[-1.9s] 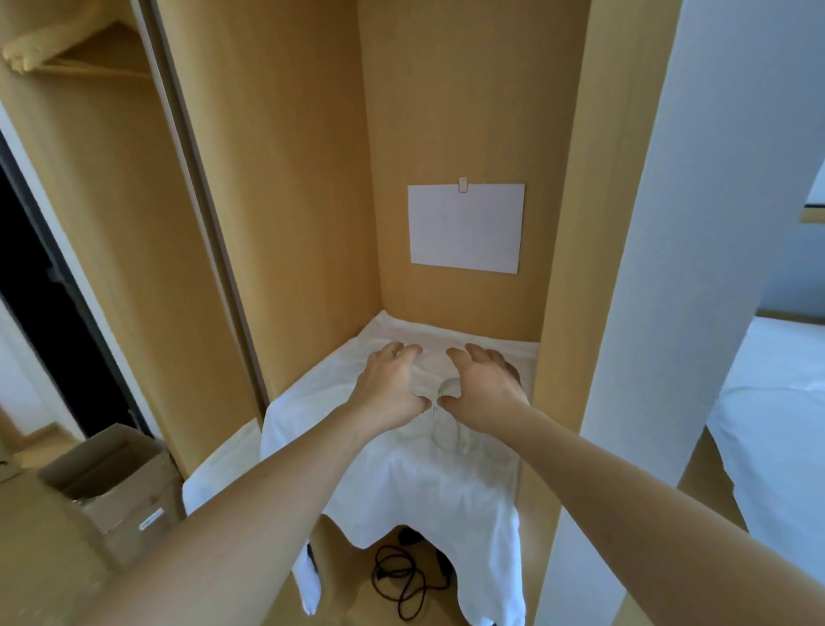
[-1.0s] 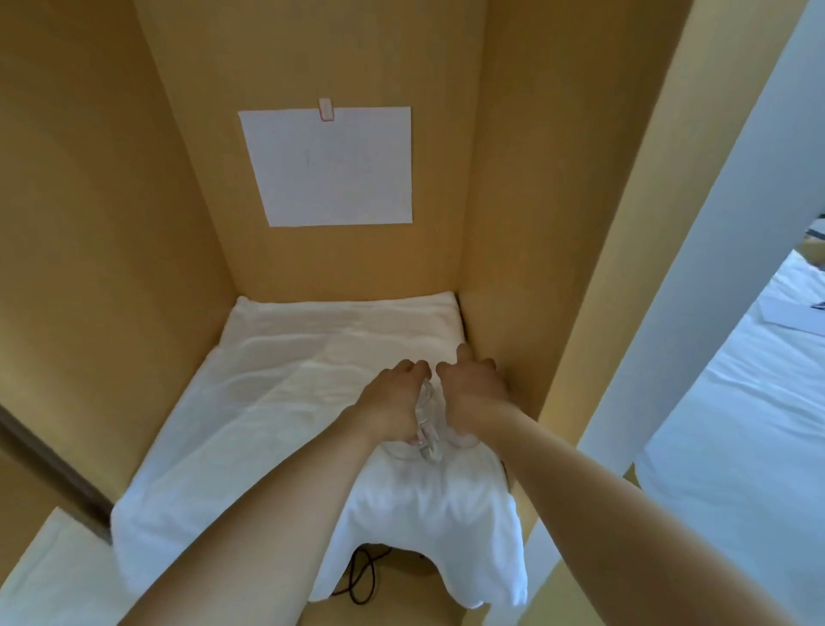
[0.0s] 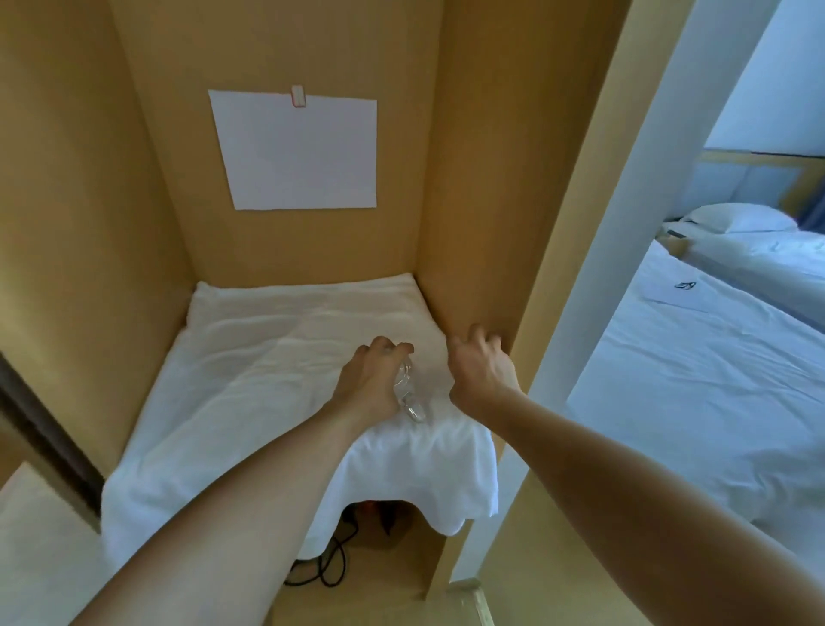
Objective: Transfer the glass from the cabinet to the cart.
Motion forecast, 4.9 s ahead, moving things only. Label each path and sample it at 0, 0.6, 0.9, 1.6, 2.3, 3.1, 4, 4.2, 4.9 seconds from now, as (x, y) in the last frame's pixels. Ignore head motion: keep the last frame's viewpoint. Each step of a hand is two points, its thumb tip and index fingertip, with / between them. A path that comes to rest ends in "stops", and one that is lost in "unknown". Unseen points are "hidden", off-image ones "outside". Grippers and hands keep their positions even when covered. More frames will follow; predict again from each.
dimpled glass mug: (400, 387) (487, 466) (664, 488) outside outside outside outside outside outside
tall clear glass tumbler: (499, 404) (573, 447) (769, 497) outside outside outside outside outside outside
left hand: (401, 400)/(410, 348) (490, 510)/(488, 427) (685, 528)/(649, 438) outside outside outside outside outside outside
right hand: (468, 378)/(455, 354) (583, 473)/(591, 414) (762, 490)/outside outside outside outside outside outside unknown

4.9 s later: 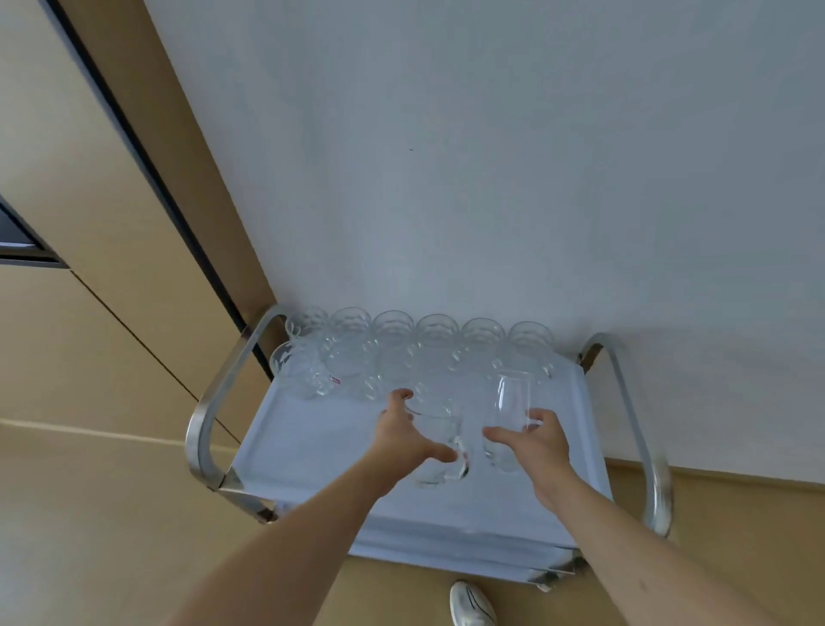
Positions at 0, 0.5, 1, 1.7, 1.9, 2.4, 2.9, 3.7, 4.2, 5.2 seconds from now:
dimpled glass mug: (434, 439) (465, 411) (461, 384) (448, 380) stops
tall clear glass tumbler: (509, 419) (532, 398) (529, 389) (518, 391) (518, 392) (525, 390) (507, 428) (513, 614) outside (357, 535)
left hand: (458, 459)/(415, 393) (475, 437)/(444, 372) (475, 401)/(438, 355) (465, 396)/(424, 354) (467, 397)/(425, 355) (465, 395)/(440, 348) (436, 431)/(433, 387) (396, 592)/(395, 520) outside/(343, 625) (331, 546)/(320, 514)
right hand: (482, 430)/(523, 410) (504, 425)/(539, 403) (504, 415)/(538, 395) (497, 417)/(525, 398) (496, 418)/(526, 399) (499, 414)/(536, 392) (476, 454)/(527, 420) outside/(534, 568) outside (345, 554)/(368, 522)

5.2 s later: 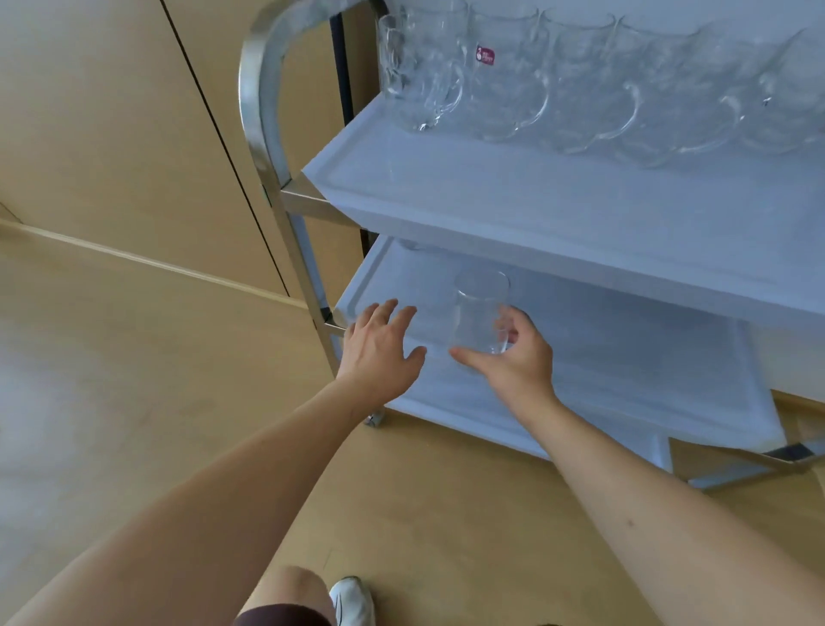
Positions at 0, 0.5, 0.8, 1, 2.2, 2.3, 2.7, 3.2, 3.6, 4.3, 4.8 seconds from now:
tall clear glass tumbler: (481, 314) (469, 296) (460, 271) (456, 249) (449, 217) (449, 219) (446, 240) hidden hidden hidden hidden
left hand: (422, 346)/(409, 305) (417, 316)/(404, 293) (428, 300)/(420, 288) (427, 301)/(420, 293) (427, 299)/(420, 296) (428, 298)/(421, 294) (423, 302)/(415, 290) (454, 361)/(439, 332) (641, 239)/(595, 187) unknown
right hand: (448, 350)/(490, 313) (441, 317)/(481, 281) (436, 291)/(475, 257) (432, 270)/(468, 241) (425, 241)/(467, 218) (428, 247)/(469, 225) (444, 289)/(478, 266) (482, 364)/(516, 339) (688, 247)/(725, 224) unknown

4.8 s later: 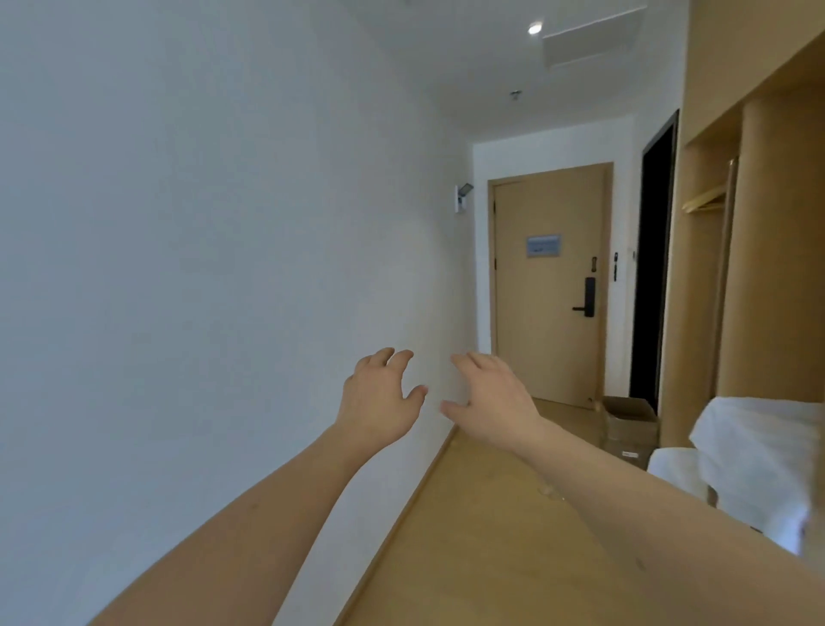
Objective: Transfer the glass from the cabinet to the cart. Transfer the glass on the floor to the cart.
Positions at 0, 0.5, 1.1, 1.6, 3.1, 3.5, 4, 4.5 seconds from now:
left hand: (421, 382)/(405, 348) (555, 329)/(543, 304) (573, 338)/(567, 321) (546, 343)/(546, 332) (557, 361)/(553, 355) (547, 369)/(543, 366) (544, 382)/(539, 382) (545, 396)/(537, 399)
right hand: (439, 397)/(455, 351) (561, 347)/(577, 321) (575, 350)/(593, 328) (552, 352)/(567, 338) (568, 370)/(576, 365) (558, 377)/(567, 376) (556, 392)/(567, 393) (562, 410)/(571, 415)

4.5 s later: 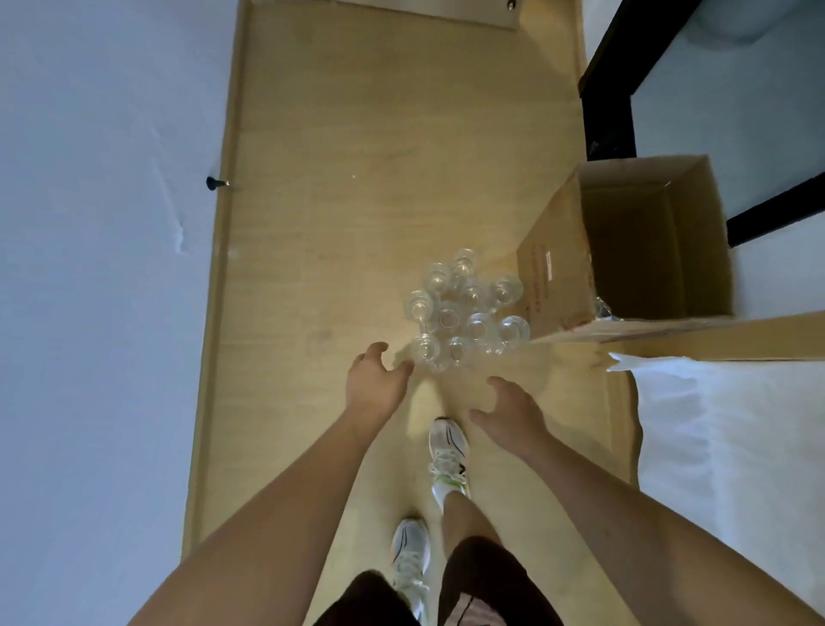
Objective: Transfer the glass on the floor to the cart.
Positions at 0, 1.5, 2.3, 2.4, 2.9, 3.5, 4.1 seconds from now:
dimpled glass mug: (427, 348) (425, 346) (423, 356) (419, 359) (360, 322) outside hidden
dimpled glass mug: (456, 350) (460, 352) (459, 361) (457, 365) (431, 321) outside hidden
left hand: (409, 362)/(385, 345) (439, 364)/(439, 368) (423, 373)/(427, 378) (420, 376)/(423, 382) (341, 347)/(350, 362) unknown
right hand: (469, 409)/(491, 376) (435, 367)/(434, 367) (451, 383)/(448, 386) (452, 389)/(452, 390) (426, 344)/(430, 348) unknown

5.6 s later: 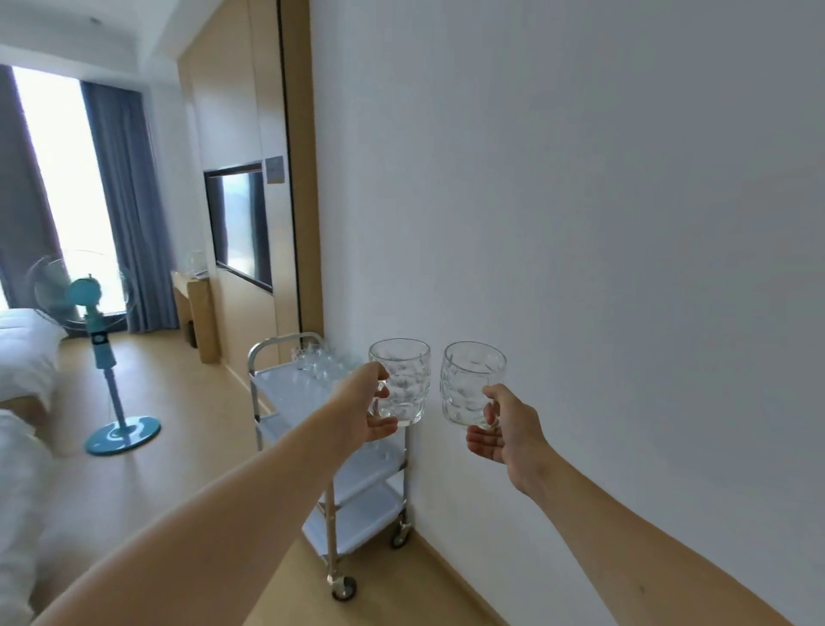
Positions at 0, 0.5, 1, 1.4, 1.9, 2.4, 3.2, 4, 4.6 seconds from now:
dimpled glass mug: (400, 381) (282, 349) (250, 360) (238, 359) (252, 364) (296, 365) (327, 385) (332, 394) (338, 388)
dimpled glass mug: (472, 383) (334, 348) (294, 358) (278, 357) (292, 369) (325, 376) (345, 393) (348, 403) (354, 396)
left hand: (389, 383)/(389, 394) (275, 350)/(278, 360) (244, 360)/(248, 369) (232, 359)/(234, 368) (248, 365)/(250, 373) (293, 366)/(293, 373) (323, 389)/(322, 394) (328, 399)/(322, 399) (331, 395)/(346, 378)
right hand: (484, 393)/(490, 420) (344, 355)/(347, 369) (302, 362)/(305, 372) (282, 362)/(283, 371) (294, 374)/(291, 381) (325, 382)/(320, 387) (340, 400)/(333, 402) (333, 401)/(352, 413) (341, 398)/(366, 394)

